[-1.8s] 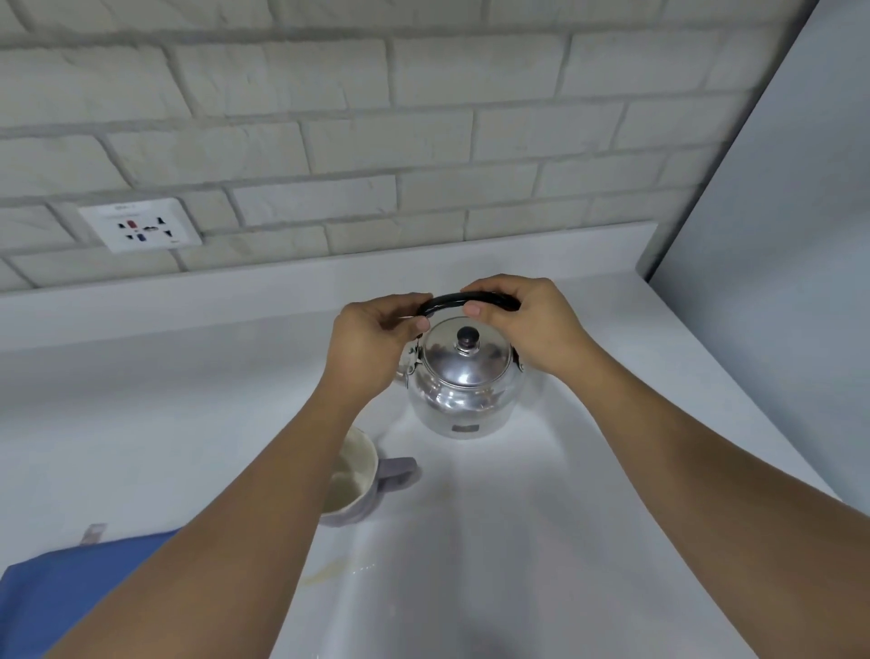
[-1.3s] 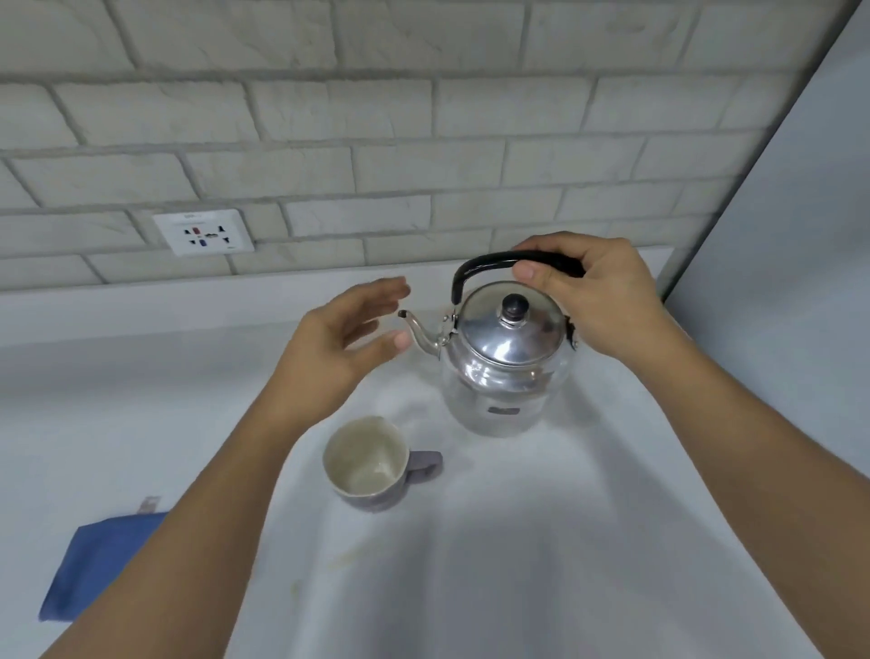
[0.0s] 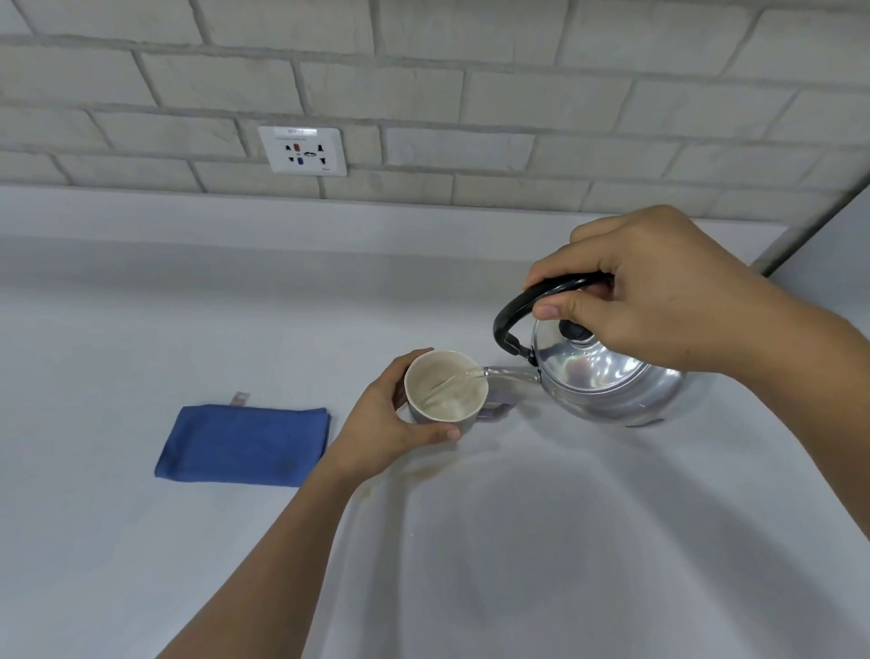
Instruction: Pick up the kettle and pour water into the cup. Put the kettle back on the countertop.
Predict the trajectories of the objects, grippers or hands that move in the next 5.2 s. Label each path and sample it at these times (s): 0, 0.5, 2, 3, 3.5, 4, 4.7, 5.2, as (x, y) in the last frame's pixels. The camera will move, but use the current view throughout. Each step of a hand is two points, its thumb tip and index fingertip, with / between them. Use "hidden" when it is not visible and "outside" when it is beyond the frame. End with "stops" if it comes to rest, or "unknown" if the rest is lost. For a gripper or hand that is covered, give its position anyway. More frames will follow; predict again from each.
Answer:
silver kettle with black handle: (605, 364) (614, 363) (632, 348) (609, 387) (629, 340) (601, 326) (567, 328) (565, 334)
left hand: (460, 433)/(436, 354) (459, 433)/(433, 354) (458, 435)/(434, 356) (460, 446)/(430, 344) (594, 284)/(587, 228) (568, 259)/(584, 230) (540, 277)/(555, 251) (544, 274)/(551, 248)
right hand: (540, 306)/(523, 301) (531, 303)/(516, 298) (516, 300)/(502, 294) (608, 305)/(608, 286) (671, 249)/(675, 237) (638, 248)/(640, 232) (610, 268)/(597, 255) (605, 268)/(595, 251)

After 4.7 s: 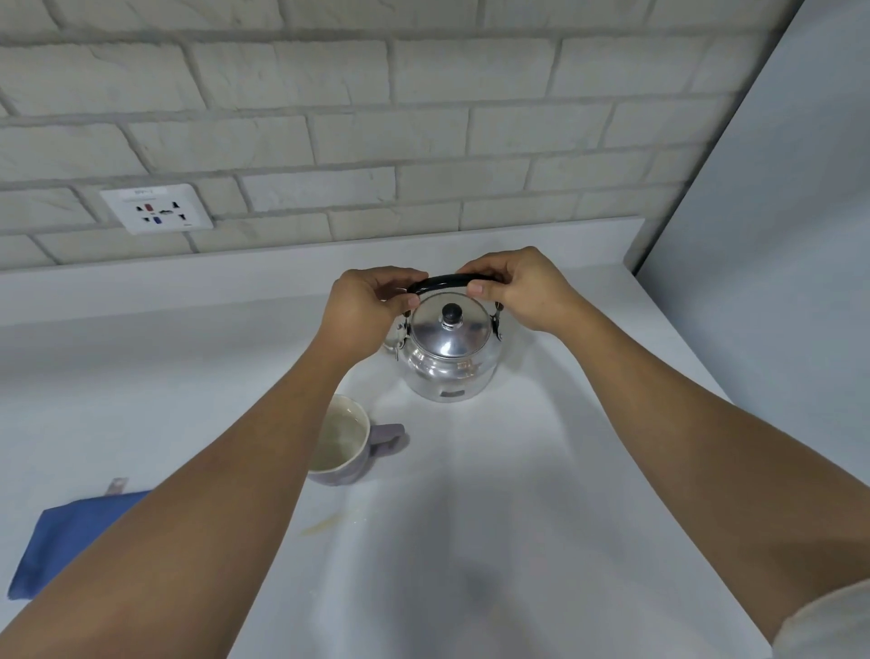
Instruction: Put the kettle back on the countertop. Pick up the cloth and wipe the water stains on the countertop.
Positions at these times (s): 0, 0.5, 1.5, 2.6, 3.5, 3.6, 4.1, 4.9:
blue cloth: (75, 539) (75, 539) (75, 539) (96, 600) (374, 645) (368, 653) (352, 616) (314, 608)
left hand: (410, 306)/(419, 279) (414, 302)/(417, 276) (111, 546)/(76, 487) (72, 589)/(70, 568) outside/(338, 658) outside/(322, 642) (199, 621)/(193, 555) (204, 620)/(197, 552)
right hand: (472, 288)/(460, 277) (469, 288)/(459, 272) (168, 513)/(177, 452) (192, 551)/(194, 558) (447, 570)/(440, 520) (432, 582)/(433, 529) (314, 629)/(373, 554) (318, 636)/(310, 569)

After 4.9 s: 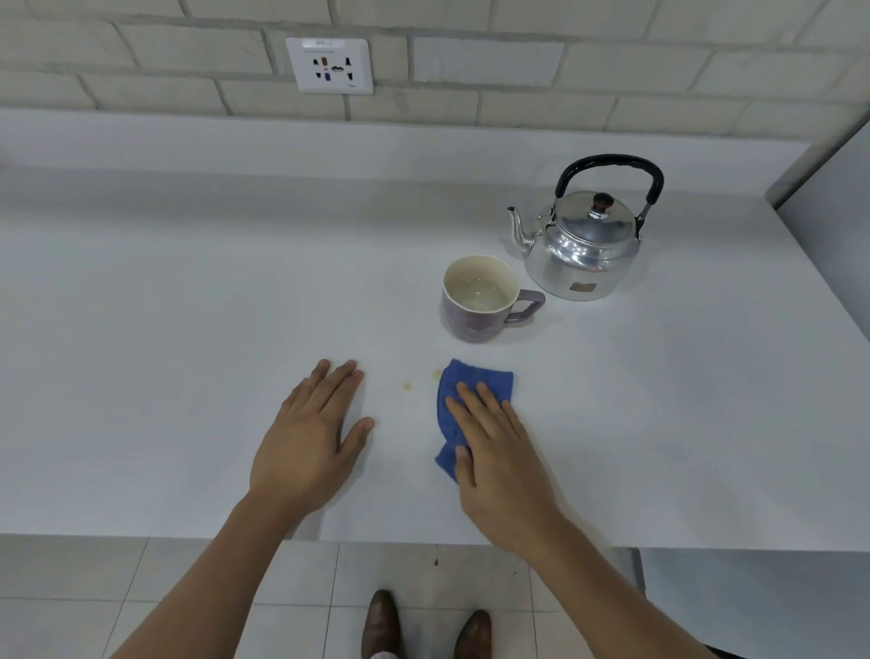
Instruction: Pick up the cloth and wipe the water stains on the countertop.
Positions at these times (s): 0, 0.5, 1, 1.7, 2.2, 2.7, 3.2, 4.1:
blue cloth: (472, 412) (457, 390) (467, 387) (443, 381) (489, 431) (473, 427) (509, 375) (433, 434)
right hand: (461, 443)/(452, 395) (441, 414)/(445, 373) (456, 410)/(455, 371) (438, 403)/(429, 368) (492, 457)/(473, 418) (473, 454)/(454, 416) (501, 395)/(494, 362) (429, 459)/(414, 418)

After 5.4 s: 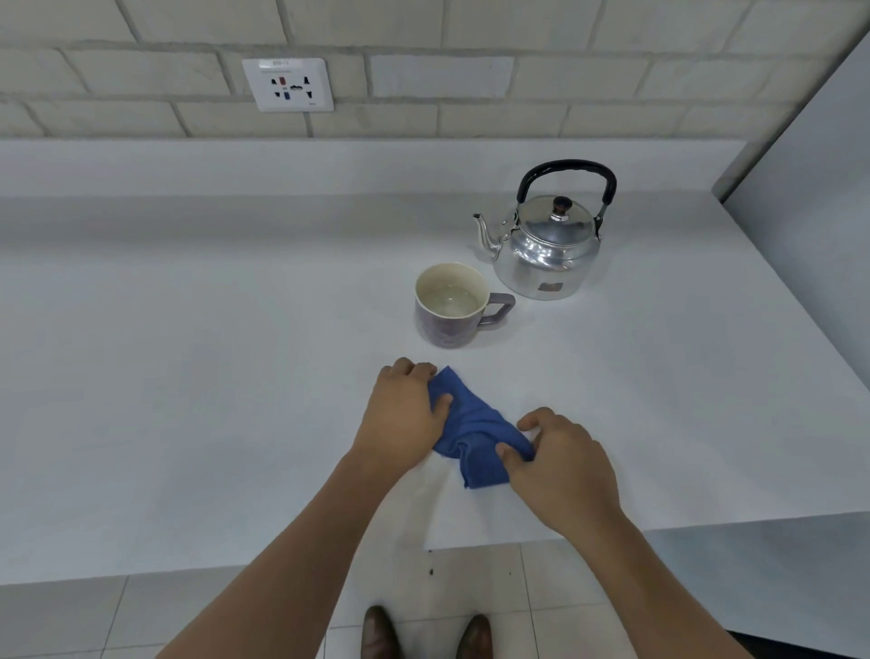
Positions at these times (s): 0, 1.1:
blue cloth: (474, 429) (304, 380)
left hand: (442, 390)/(430, 369) (242, 360)/(232, 355)
right hand: (502, 445)/(519, 434) (350, 362)/(348, 334)

